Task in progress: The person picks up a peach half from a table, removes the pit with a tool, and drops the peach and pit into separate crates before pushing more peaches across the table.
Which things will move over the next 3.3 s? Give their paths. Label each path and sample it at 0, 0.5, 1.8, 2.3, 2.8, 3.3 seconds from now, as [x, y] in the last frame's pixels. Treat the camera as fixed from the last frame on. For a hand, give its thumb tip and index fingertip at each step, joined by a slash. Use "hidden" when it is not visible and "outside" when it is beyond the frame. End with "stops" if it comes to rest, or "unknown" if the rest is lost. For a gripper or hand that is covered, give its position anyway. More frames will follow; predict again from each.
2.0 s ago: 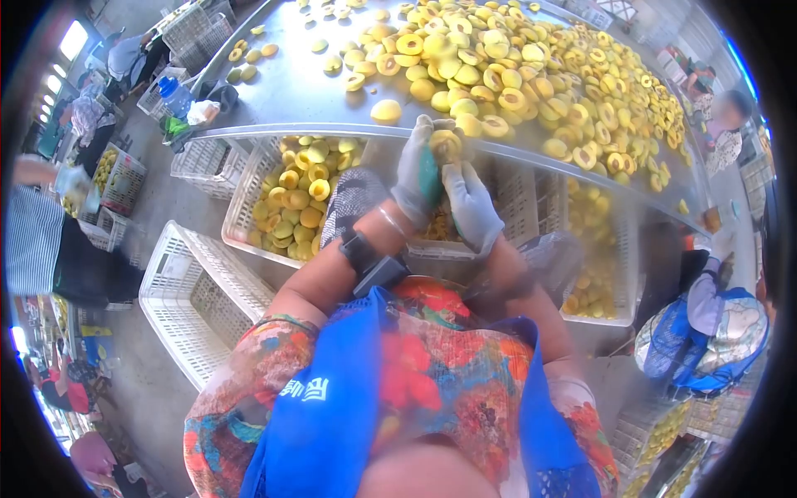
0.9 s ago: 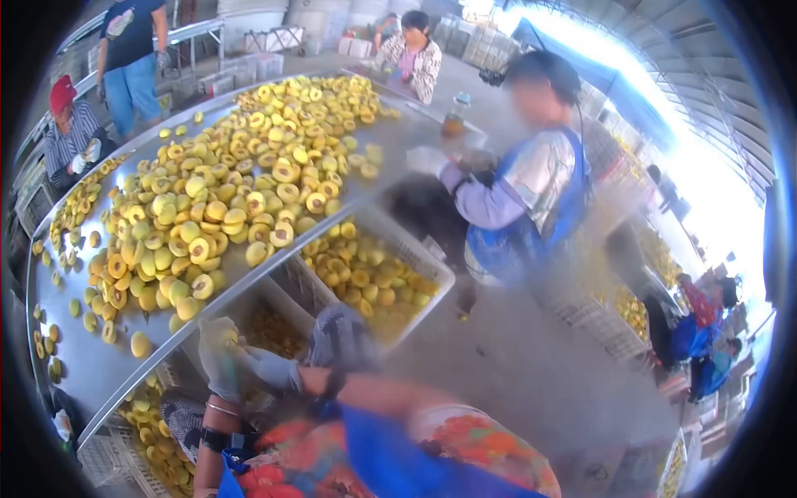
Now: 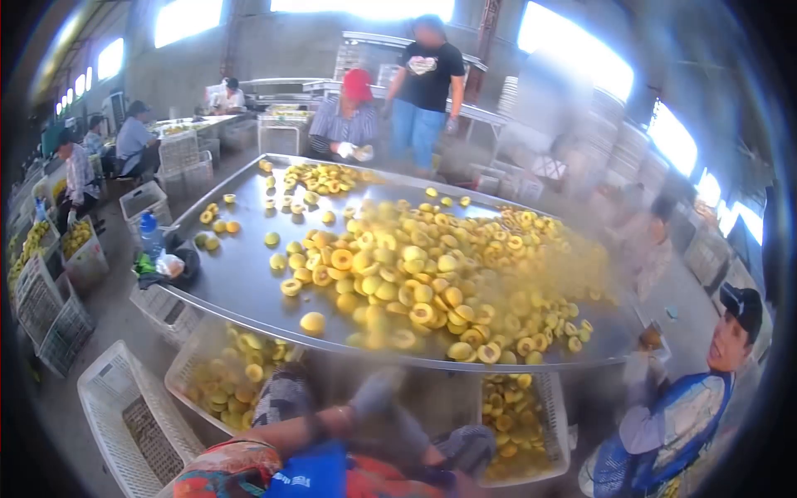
left hand: [395, 375]/[401, 376] [391, 377]/[397, 379] [361, 381]/[368, 385] [358, 383]/[364, 390] [361, 404]/[357, 398] [356, 389]/[361, 395]
right hand: [382, 397]/[366, 387] [387, 399]/[372, 393] [406, 398]/[394, 398] [426, 390]/[414, 395] [675, 391]/[670, 370] unknown

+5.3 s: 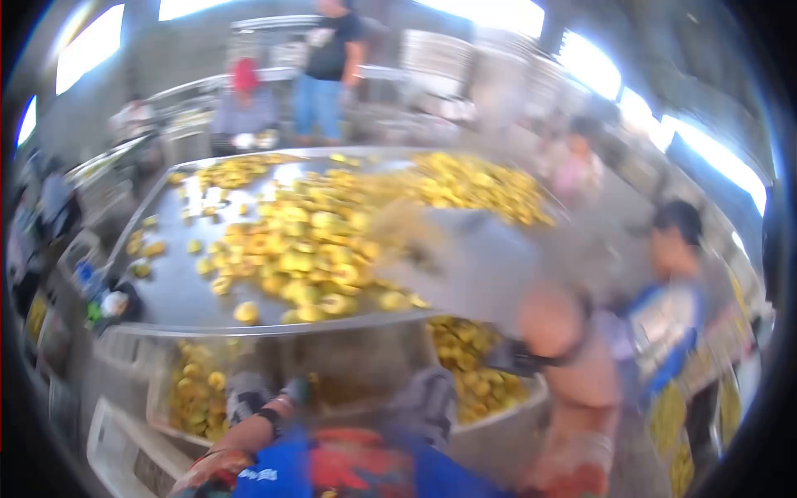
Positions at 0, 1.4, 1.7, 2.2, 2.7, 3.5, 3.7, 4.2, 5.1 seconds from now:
small pitting tool: hidden hidden [275, 348] [281, 347] [293, 351] [313, 357] [333, 356] [319, 351] [259, 312]
yellow peach half: hidden hidden [268, 327] [268, 331] [285, 336] [262, 343] hidden hidden hidden
orange-yellow peach half: [247, 312] [247, 312] [247, 312] [247, 312] [247, 312] [247, 312] [247, 312] [254, 302] [257, 329]
left hand: [313, 385]/[314, 384] [273, 343]/[293, 347] [248, 314]/[267, 312] [243, 301]/[271, 313] [259, 305]/[289, 322] [236, 316]/[259, 323] [213, 320]/[213, 319] [252, 297]/[255, 292] [245, 321]/[259, 317]
right hand: [383, 266]/[397, 230] [286, 335]/[295, 313] [274, 366]/[284, 345] [278, 360]/[283, 331] [290, 362]/[286, 348] [330, 359]/[311, 367] [340, 355]/[325, 359] [320, 356]/[312, 362] [251, 343]/[256, 317]

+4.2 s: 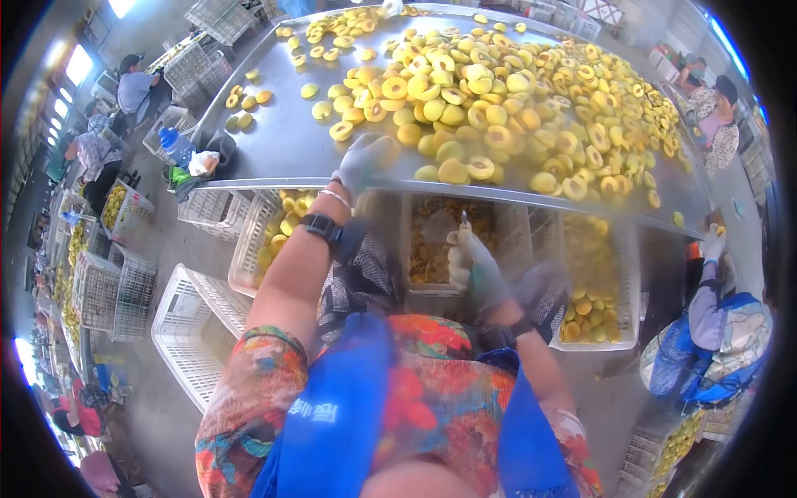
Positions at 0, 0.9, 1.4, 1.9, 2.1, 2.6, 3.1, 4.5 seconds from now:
small pitting tool: [464, 223] [401, 164] [397, 151] [400, 134] [405, 131] [395, 154] [386, 178] [400, 206]
orange-yellow peach half: [386, 152] [390, 183] [385, 177] [384, 176] [383, 171] [373, 159] [373, 167] [398, 188]
orange-yellow peach half: hidden hidden hidden [395, 158] [393, 149] [417, 134] [419, 152] [419, 152]
left hand: [386, 145]/[389, 140] [380, 172]/[398, 170] [371, 165]/[390, 165] [370, 159]/[387, 156] [380, 163]/[392, 157] [362, 152]/[379, 149] [351, 154]/[373, 146] [369, 148]/[407, 172]
right hand: [465, 230]/[452, 234] [384, 201]/[394, 169] [386, 184]/[385, 160] [395, 166]/[386, 154] [392, 152]/[388, 147] [421, 124]/[418, 127] [386, 190]/[391, 186] [398, 215]/[392, 205]

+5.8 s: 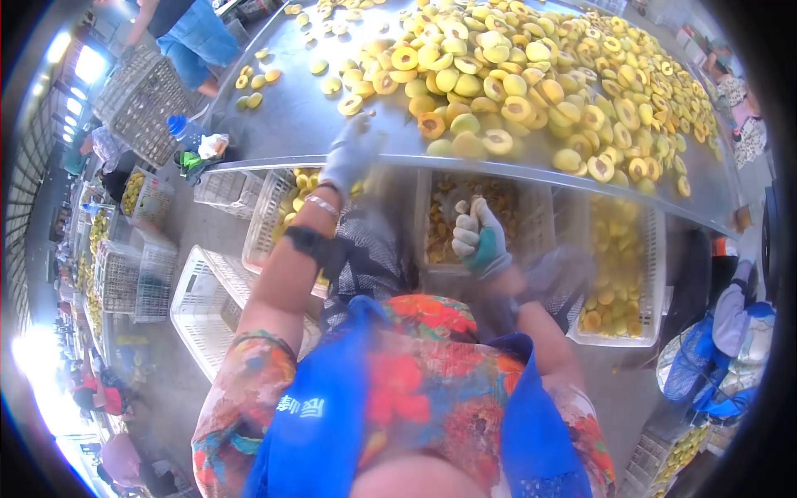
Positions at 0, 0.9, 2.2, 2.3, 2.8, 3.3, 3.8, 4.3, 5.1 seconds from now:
small pitting tool: [477, 202] [445, 186] [435, 204] [436, 207] [441, 222] [473, 203] [472, 200] [443, 191] [437, 206]
orange-yellow peach half: [431, 124] [427, 155] [437, 186] [438, 189] [442, 200] hidden hidden hidden hidden
yellow peach half: hidden hidden hidden hidden hidden hidden [450, 127] [430, 177] [432, 189]
left hand: [378, 134]/[363, 119] [410, 137]/[428, 137] [417, 138]/[449, 181] [421, 140]/[450, 186] [419, 153]/[452, 187] [396, 139]/[384, 132] [459, 134]/[451, 123] [408, 155]/[427, 154] [414, 153]/[443, 168]
right hand: [482, 199]/[465, 207] [443, 193]/[439, 195] [435, 208]/[419, 210] [437, 210]/[420, 217] [456, 221]/[439, 241] [482, 201]/[467, 207] [478, 204]/[459, 214] [443, 199]/[435, 203] [436, 211]/[422, 209]

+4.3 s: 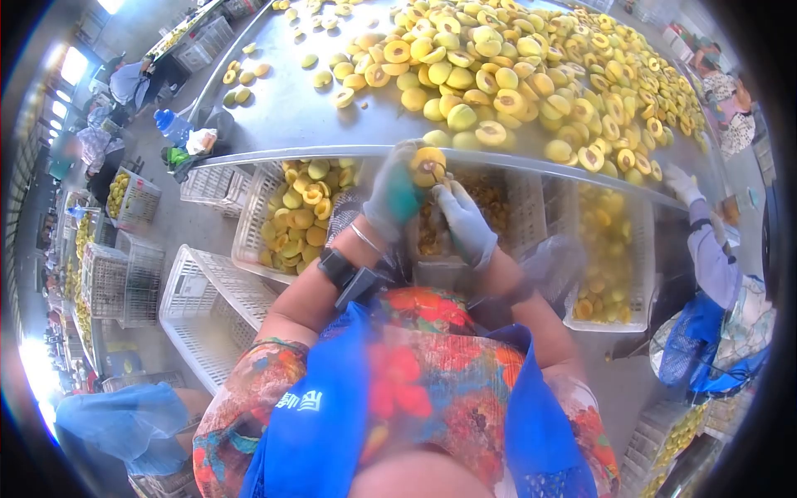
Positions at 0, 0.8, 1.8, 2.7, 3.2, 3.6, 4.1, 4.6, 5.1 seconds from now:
small pitting tool: [441, 179] [435, 194] [431, 217] [474, 190] [473, 195] [467, 171] [458, 182] [452, 189] [447, 193]
yellow peach half: [427, 166] [430, 178] [435, 198] hidden hidden hidden hidden hidden hidden
greenish-yellow peach half: [436, 139] [436, 139] [436, 139] [432, 127] [430, 120] [448, 153] [443, 170] [443, 176] [441, 179]
left hand: [406, 144]/[424, 143] [412, 142]/[441, 157] [420, 155]/[449, 186] [452, 142]/[437, 120] [438, 124]/[433, 115] [432, 138]/[457, 133] [426, 154]/[447, 146] [422, 143]/[448, 153] [415, 145]/[444, 157]
right hand: [441, 187]/[433, 192] [435, 199]/[420, 198] [446, 214]/[437, 233] [474, 194]/[467, 204] [478, 195]/[466, 206] [473, 176]/[448, 189] [456, 186]/[446, 190] [446, 195]/[437, 190] [445, 202]/[433, 200]

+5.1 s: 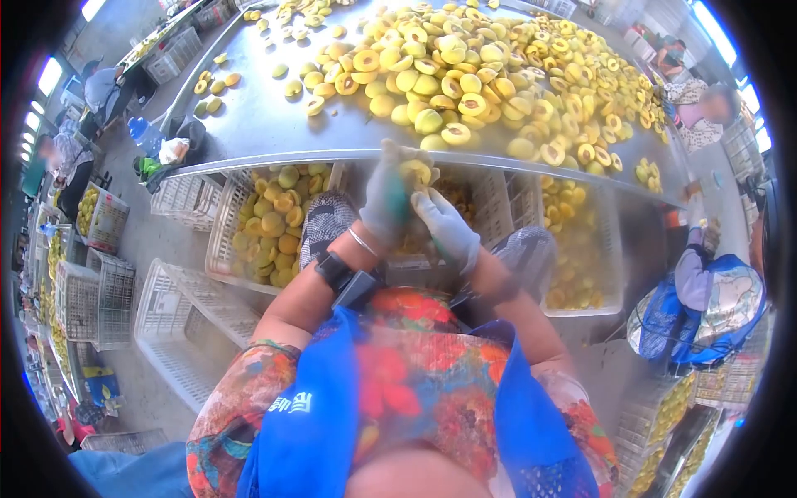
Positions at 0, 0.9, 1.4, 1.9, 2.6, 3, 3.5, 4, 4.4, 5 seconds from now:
small pitting tool: [420, 188] [416, 186] [411, 204] [450, 191] [434, 187] [435, 194] [438, 194] [430, 176] [416, 170] [408, 181]
yellow peach half: [382, 105] [382, 105] [382, 105] [382, 105] [382, 105] [382, 105] [381, 106] [401, 132] [406, 158] [405, 167]
left hand: [389, 143]/[416, 154] [391, 139]/[423, 157] [409, 143]/[429, 188] [310, 142]/[315, 148] [420, 131]/[431, 115] [419, 143]/[415, 121] [416, 142]/[406, 122] [397, 125]/[404, 116] [388, 143]/[408, 136] [384, 140]/[410, 153]
right hand: [418, 196]/[406, 196] [415, 196]/[401, 195] [416, 206]/[406, 224] [453, 190]/[440, 199] [440, 190]/[425, 201] [438, 197]/[424, 209] [442, 198]/[427, 212] [431, 184]/[419, 192] [414, 178]/[406, 179] [405, 193]/[396, 192]

